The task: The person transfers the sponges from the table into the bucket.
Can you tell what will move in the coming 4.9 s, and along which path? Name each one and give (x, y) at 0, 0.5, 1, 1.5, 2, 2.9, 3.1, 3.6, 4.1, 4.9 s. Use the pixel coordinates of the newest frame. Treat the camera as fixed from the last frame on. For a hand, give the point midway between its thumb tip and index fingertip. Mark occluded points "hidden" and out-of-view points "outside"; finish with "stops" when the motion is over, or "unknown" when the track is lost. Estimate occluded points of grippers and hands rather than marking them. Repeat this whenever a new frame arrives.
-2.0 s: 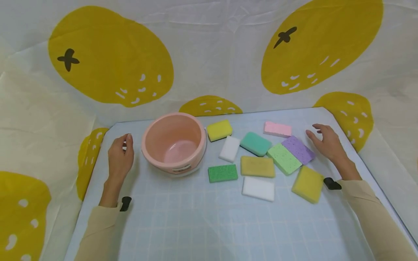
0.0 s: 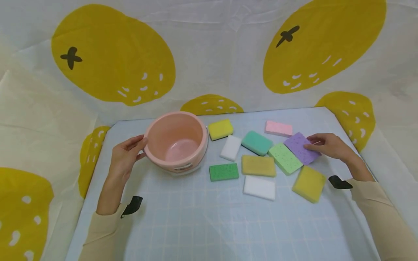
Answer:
purple sponge: (302, 149) (301, 141) (290, 133) (275, 127) (263, 121) (235, 115) (227, 114) (205, 116) (191, 121) (175, 138)
right hand: (307, 143) (309, 136) (298, 129) (284, 122) (272, 118) (243, 111) (235, 109) (211, 111) (196, 116) (176, 133)

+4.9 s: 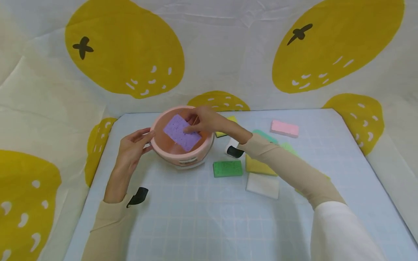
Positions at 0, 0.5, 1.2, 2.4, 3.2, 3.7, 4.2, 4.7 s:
purple sponge: (182, 133) (181, 143) (182, 148) (187, 148) stops
right hand: (183, 127) (182, 140) (182, 144) (182, 133) (199, 116) (213, 112) (219, 112) (222, 115)

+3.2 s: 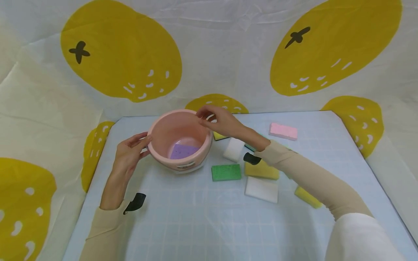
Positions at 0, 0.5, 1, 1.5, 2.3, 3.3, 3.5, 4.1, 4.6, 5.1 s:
yellow sponge with dark scouring pad: (222, 133) (222, 133) (222, 133) (222, 133) (224, 129) (228, 129) (228, 128) (228, 122) (227, 115) (224, 105)
right hand: (196, 120) (211, 115) (217, 115) (220, 118) (220, 125) (225, 125) (227, 124) (230, 119) (231, 114) (228, 105)

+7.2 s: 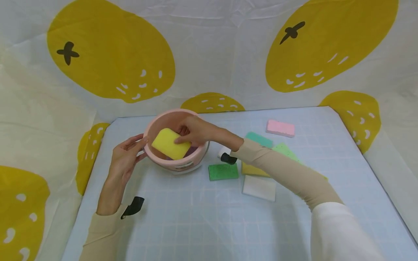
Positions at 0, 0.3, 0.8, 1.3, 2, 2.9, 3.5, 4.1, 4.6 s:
yellow sponge with dark scouring pad: (171, 144) (172, 147) (176, 150) (178, 151) stops
right hand: (174, 141) (174, 144) (176, 148) (180, 149) (176, 141) (181, 130) (195, 126) (208, 132) (213, 143)

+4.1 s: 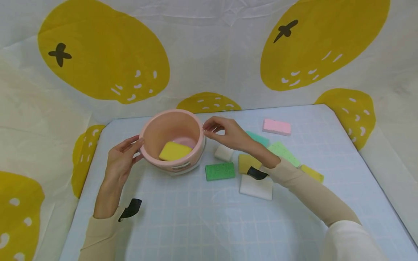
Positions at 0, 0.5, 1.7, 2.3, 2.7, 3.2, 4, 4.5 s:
dark green sponge: (220, 171) (220, 171) (219, 172) (220, 175) (222, 175) (220, 169) (214, 160) (202, 148)
right hand: (203, 132) (209, 143) (215, 170) (215, 173) (217, 172) (221, 168) (220, 157) (208, 145)

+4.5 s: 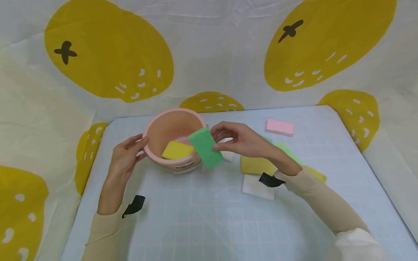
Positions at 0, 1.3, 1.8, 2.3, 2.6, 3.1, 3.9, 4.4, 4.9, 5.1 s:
dark green sponge: (206, 147) (175, 128) (174, 128) (173, 134) (175, 135) (179, 132) (185, 138) stops
right hand: (212, 144) (180, 121) (176, 123) (171, 126) (171, 126) (173, 125) (178, 134) stops

